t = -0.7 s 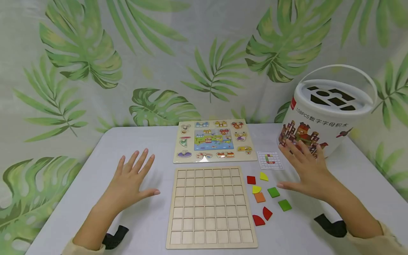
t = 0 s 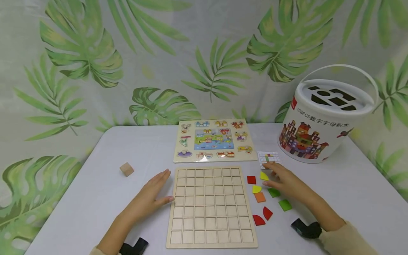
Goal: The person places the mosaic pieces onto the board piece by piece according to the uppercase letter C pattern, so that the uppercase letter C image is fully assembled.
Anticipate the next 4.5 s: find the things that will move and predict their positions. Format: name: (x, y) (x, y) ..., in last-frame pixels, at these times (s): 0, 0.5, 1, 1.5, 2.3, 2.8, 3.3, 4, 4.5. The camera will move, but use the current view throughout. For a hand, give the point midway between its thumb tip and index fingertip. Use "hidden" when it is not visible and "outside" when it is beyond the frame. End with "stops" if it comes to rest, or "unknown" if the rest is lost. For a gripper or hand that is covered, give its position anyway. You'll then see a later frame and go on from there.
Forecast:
yellow quarter-circle tile: (264, 176) (263, 176) (255, 168) (210, 171) (200, 180) stops
right hand: (264, 173) (262, 176) (253, 168) (212, 172) (202, 180) (202, 181) (215, 170) (251, 175) (252, 176)

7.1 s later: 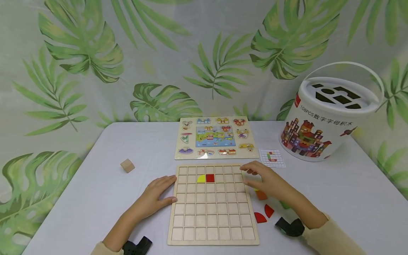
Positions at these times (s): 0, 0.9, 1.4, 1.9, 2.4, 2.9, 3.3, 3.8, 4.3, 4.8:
yellow quarter-circle tile: (257, 188) (253, 186) (253, 186) (241, 177) (220, 175) (219, 178) stops
right hand: (243, 175) (252, 186) (254, 186) (242, 176) (221, 175) (221, 177) (223, 177) (254, 174) (271, 188) (270, 189)

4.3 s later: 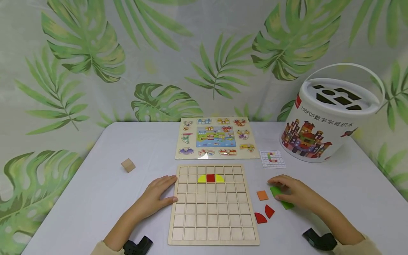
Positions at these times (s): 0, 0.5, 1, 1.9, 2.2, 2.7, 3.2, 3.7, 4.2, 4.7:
green square tile: (275, 191) (274, 189) (248, 182) (202, 187) stops
right hand: (272, 188) (271, 189) (247, 181) (204, 187) (204, 187) (203, 187) (214, 177) (259, 181) (279, 197) (285, 207)

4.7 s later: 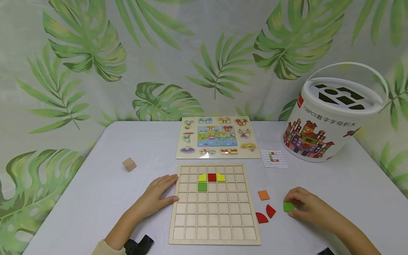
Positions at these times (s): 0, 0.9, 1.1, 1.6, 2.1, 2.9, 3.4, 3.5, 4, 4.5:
green square tile: (289, 206) (247, 192) (232, 195) (211, 200) (205, 197) stops
right hand: (286, 207) (247, 192) (234, 194) (211, 199) (206, 196) (206, 196) (236, 192) (245, 194) (266, 210) (267, 208)

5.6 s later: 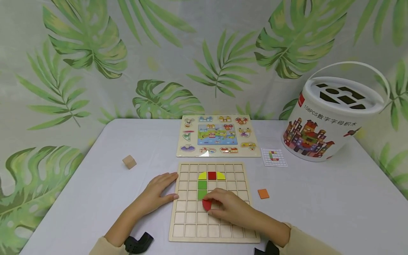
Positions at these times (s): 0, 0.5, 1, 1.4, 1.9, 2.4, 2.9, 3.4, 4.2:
orange square tile: (263, 193) (263, 193) (263, 193) (263, 193) (263, 193) (264, 195) (252, 193) (221, 203) (212, 205)
right hand: (207, 205) (204, 205) (205, 205) (220, 198) (257, 192) (264, 194) (252, 192) (222, 202) (215, 206)

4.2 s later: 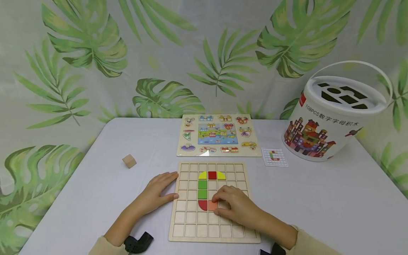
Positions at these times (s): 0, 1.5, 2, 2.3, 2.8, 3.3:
red quarter-circle tile: hidden (265, 208) (266, 212) (266, 212) (245, 204) (225, 205)
right hand: (215, 205) (262, 207) (266, 212) (264, 213) (243, 205) (225, 205)

